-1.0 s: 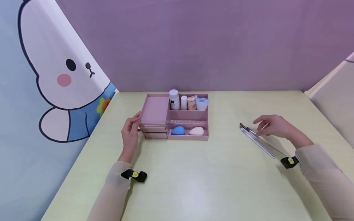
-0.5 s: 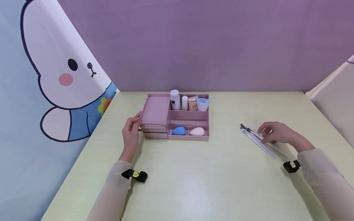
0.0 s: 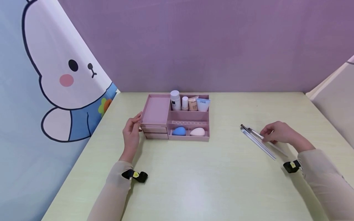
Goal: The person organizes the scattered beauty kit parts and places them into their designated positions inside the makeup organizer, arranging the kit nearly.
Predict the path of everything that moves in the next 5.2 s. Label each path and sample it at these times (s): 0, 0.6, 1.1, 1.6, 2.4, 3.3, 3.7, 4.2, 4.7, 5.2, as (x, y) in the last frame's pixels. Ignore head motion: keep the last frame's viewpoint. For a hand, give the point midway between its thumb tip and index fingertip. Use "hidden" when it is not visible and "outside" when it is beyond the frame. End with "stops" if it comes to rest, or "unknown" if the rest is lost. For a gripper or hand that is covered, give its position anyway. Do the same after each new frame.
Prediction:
white makeup brush with brown bristles: (259, 136) (264, 137) (264, 135) (257, 132) (237, 126) (215, 122) (202, 120) (188, 115) (178, 109) (163, 105)
right hand: (261, 139) (262, 137) (260, 132) (252, 126) (234, 120) (212, 116) (199, 113) (186, 108) (176, 102) (162, 98)

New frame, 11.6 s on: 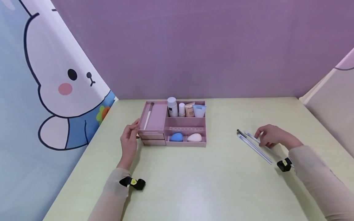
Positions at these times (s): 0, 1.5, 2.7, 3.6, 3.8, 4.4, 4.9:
pale blue makeup brush with white bristles: (264, 144) (252, 140) (227, 138) (200, 133) (194, 133) (178, 128) (168, 122)
right hand: (257, 143) (248, 137) (224, 134) (198, 130) (192, 128) (176, 123) (167, 116)

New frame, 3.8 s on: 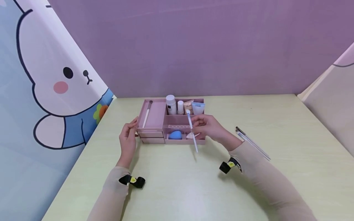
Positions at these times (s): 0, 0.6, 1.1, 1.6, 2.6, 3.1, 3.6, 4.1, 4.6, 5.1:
pale blue makeup brush with white bristles: (192, 131) (177, 126) (167, 120) (159, 113) (151, 112) (149, 115) stops
right hand: (190, 126) (175, 121) (166, 114) (158, 109) (149, 109) (150, 108) (149, 108) (159, 112) (169, 122) (190, 133)

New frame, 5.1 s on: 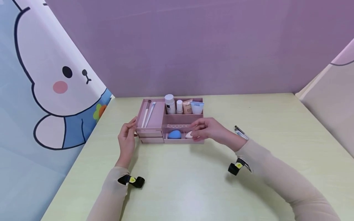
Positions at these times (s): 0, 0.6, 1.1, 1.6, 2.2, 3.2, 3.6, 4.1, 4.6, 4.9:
pale pink makeup brush with dark tip: (251, 140) (251, 140) (251, 140) (251, 140) (251, 140) (252, 139) (250, 136) (242, 134) (228, 133) (221, 133)
right hand: (191, 131) (216, 135) (234, 134) (245, 134) (246, 136) (247, 136) (245, 131) (237, 129) (226, 129) (218, 129)

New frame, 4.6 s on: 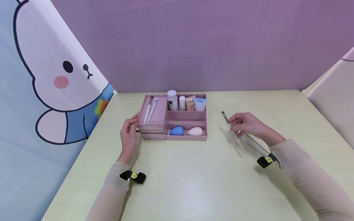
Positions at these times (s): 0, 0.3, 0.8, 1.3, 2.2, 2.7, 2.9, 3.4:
pale pink makeup brush with dark tip: (232, 131) (225, 131) (213, 131) (200, 131) (175, 127) (166, 120) (164, 118) (159, 108)
right hand: (229, 127) (221, 127) (210, 126) (197, 126) (173, 122) (164, 115) (162, 113) (158, 104)

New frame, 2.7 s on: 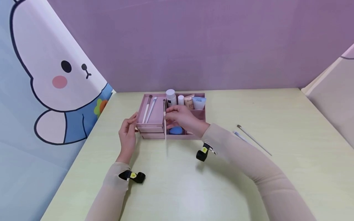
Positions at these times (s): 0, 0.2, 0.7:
pale pink makeup brush with dark tip: (165, 120) (163, 117) (158, 108)
right hand: (163, 114) (161, 112) (157, 103)

